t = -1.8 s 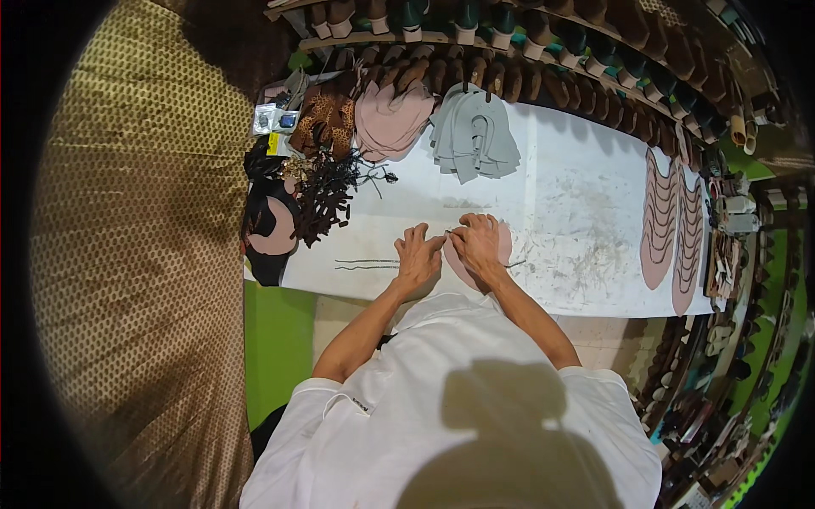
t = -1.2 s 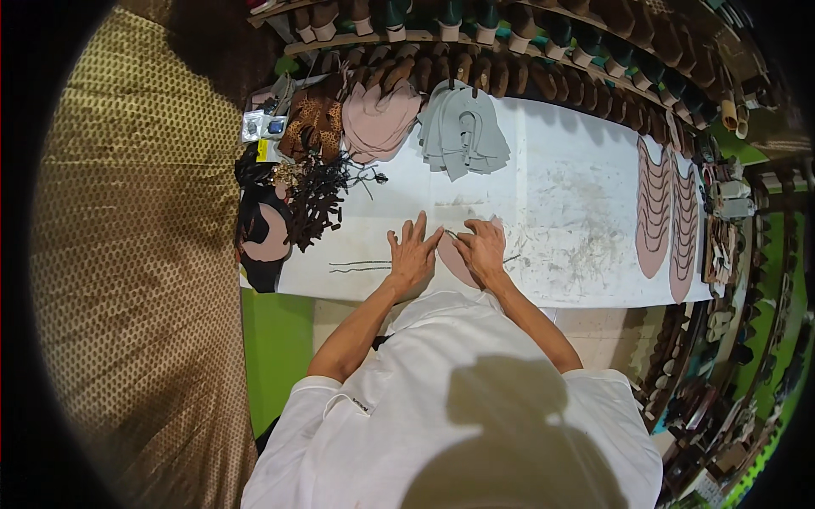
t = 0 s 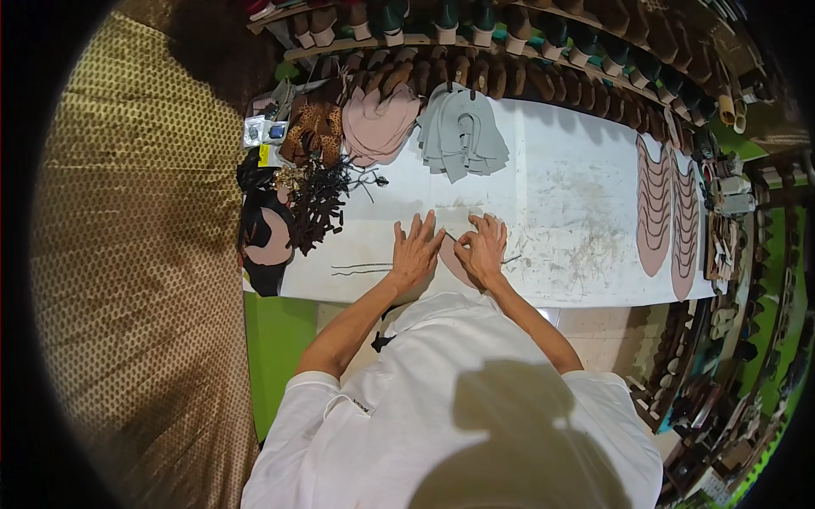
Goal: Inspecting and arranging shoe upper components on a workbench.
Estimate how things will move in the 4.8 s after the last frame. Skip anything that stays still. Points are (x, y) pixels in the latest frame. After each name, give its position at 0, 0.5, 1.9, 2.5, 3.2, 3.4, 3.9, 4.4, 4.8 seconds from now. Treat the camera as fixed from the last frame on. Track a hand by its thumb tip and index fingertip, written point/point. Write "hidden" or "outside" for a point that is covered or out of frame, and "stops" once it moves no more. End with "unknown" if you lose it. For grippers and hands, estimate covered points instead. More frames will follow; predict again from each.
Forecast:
left hand: (433, 251)/(445, 231) (433, 255)/(448, 235) (445, 257)/(451, 237) (443, 259)/(455, 243) (441, 258)/(457, 242) (441, 258)/(457, 241) (441, 257)/(457, 242) (448, 263)/(462, 249) (447, 265)/(460, 251)
right hand: (459, 245)/(463, 246) (458, 245)/(462, 246) (464, 248)/(470, 251) (461, 252)/(466, 253) (462, 258)/(468, 254) (467, 254)/(471, 253) (465, 256)/(467, 255) (465, 255)/(467, 253) (470, 265)/(475, 260)

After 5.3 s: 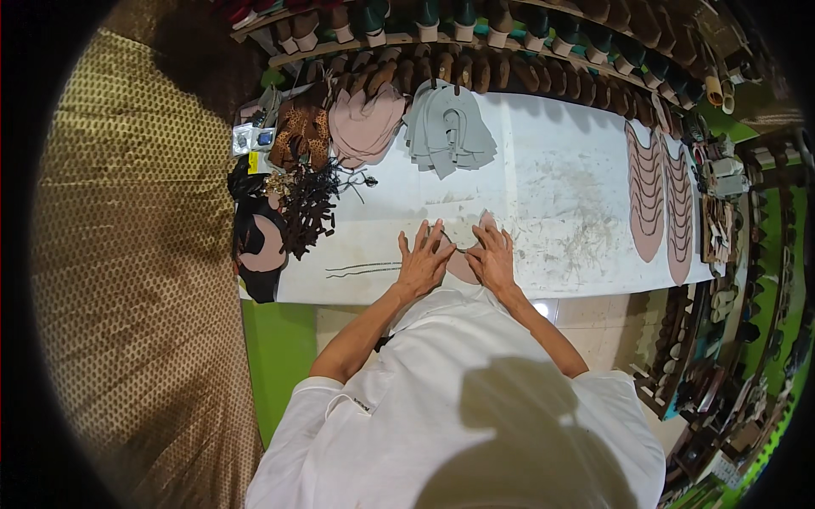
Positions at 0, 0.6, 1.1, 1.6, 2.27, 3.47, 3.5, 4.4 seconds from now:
pink shoe upper piece: (461, 265) (461, 265) (464, 266) (469, 266) (471, 265) (478, 265) stops
left hand: (444, 261)/(455, 247) (443, 264)/(456, 250) (448, 265)/(462, 249) (451, 265)/(462, 249) (452, 265)/(462, 249) (463, 268)/(473, 249) stops
right hand: (469, 257)/(469, 252) (471, 253)/(472, 252) (471, 252)/(471, 250) (478, 254)/(481, 250) (481, 251)/(482, 248) (488, 252)/(492, 244) (489, 252)/(492, 245) (489, 238)/(490, 236)

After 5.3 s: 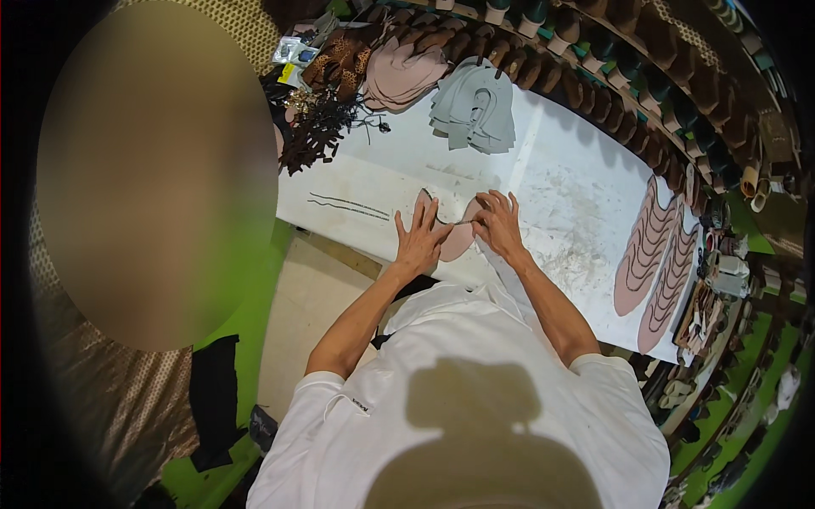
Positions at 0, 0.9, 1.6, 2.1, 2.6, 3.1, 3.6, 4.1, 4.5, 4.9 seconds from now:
left hand: (434, 247)/(450, 228) (438, 245)/(456, 226) (444, 244)/(459, 226) (448, 239)/(461, 226) (447, 242)/(461, 227) (447, 245)/(462, 226) (450, 244)/(465, 221) (451, 240)/(465, 219) stops
right hand: (477, 225)/(478, 224) (478, 225)/(478, 224) (477, 220)/(479, 218) (477, 216)/(475, 213) (475, 214)/(472, 211) (474, 213)/(472, 210) (474, 214)/(473, 211) (473, 217)/(472, 211) (478, 219)/(479, 214) (473, 208)/(476, 206)

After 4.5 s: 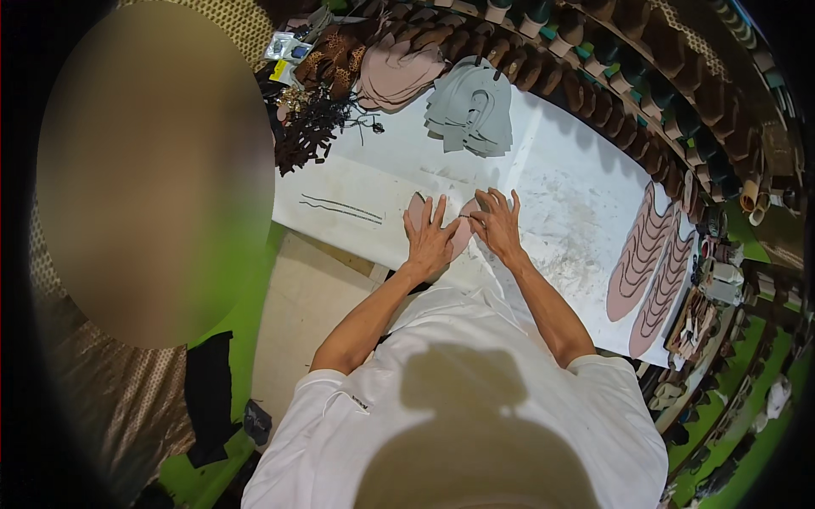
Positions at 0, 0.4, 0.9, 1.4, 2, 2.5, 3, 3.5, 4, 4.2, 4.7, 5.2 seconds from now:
left hand: (446, 242)/(459, 221) (447, 242)/(458, 222) (447, 243)/(458, 223) (449, 235)/(461, 215) (450, 237)/(460, 215) (451, 232)/(463, 212) (450, 234)/(463, 213) (451, 235)/(462, 213) (450, 236)/(462, 211) (451, 233)/(459, 204) (434, 249)/(437, 230) (435, 249)/(432, 223)
right hand: (471, 223)/(472, 218) (467, 212)/(469, 210) (467, 210)/(471, 209) (468, 215)/(471, 211) (472, 208)/(475, 206) (474, 208)/(479, 207) (475, 203)/(478, 202) (476, 199)/(479, 199) (474, 202)/(478, 199) (481, 195)/(483, 196) (468, 226)/(462, 218) (462, 239)/(456, 229)

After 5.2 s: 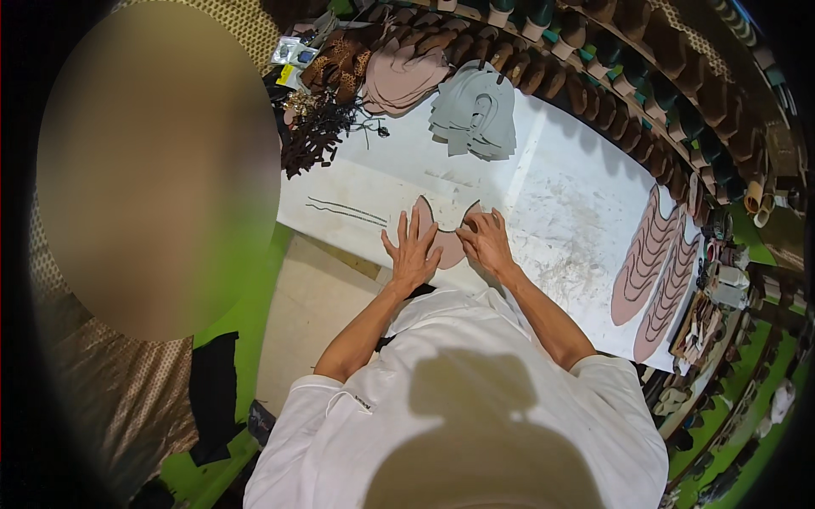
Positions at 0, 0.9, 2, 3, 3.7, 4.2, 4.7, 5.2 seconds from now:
pink shoe upper piece: (447, 248) (444, 247) (552, 355) (613, 320) stops
thin black trim strip: (447, 230) (445, 231) (555, 345) (618, 310) stops
left hand: (439, 252)/(436, 226) (417, 225)/(410, 223) (525, 326)/(517, 316) (590, 287)/(584, 283) (580, 289)/(578, 272) (519, 312)/(507, 294) (477, 301)/(462, 283) (389, 292)/(366, 276)
right hand: (466, 242)/(460, 232) (474, 226)/(478, 225) (580, 338)/(580, 333) (631, 306)/(631, 303) (607, 307)/(621, 290) (627, 268)/(640, 250) (630, 240)/(645, 227) (520, 236)/(531, 218)

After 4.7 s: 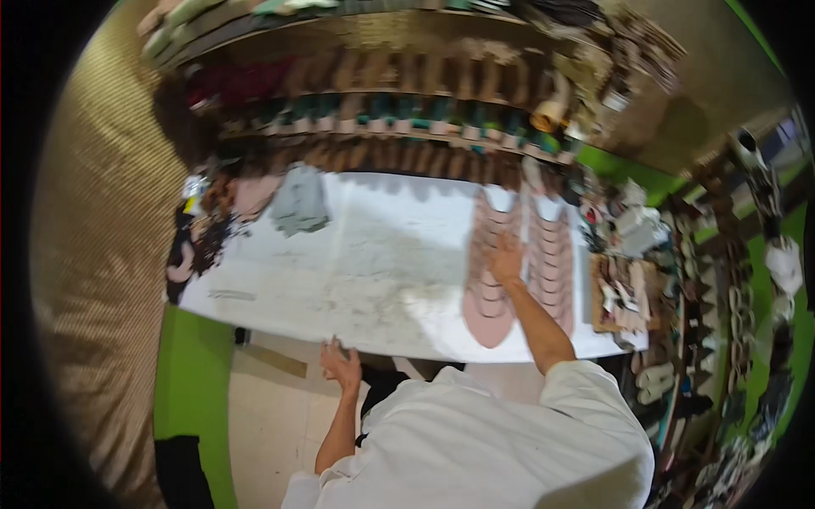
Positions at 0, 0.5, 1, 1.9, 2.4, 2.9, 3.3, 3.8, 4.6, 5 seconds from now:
stack of pink shoe uppers: (256, 195) (256, 195) (256, 195) (265, 191) (262, 190) (267, 186) (267, 185) (269, 185) (266, 217) (257, 211)
left hand: (353, 351)/(333, 336) (278, 352)/(260, 341) (244, 333)/(230, 324) (219, 291)/(215, 279) (239, 238)/(241, 229) (257, 230)/(260, 210) (260, 220)/(264, 207) (258, 217)/(262, 202) (254, 256)/(250, 233) (241, 249)/(245, 241)
right hand: (484, 250)/(499, 232) (366, 282)/(374, 266) (288, 252)/(288, 244) (252, 233)/(256, 229) (264, 232)/(263, 224) (268, 221)/(266, 210) (266, 217)/(267, 205) (269, 212)/(268, 200) (278, 251)/(273, 227) (268, 224)/(267, 211)

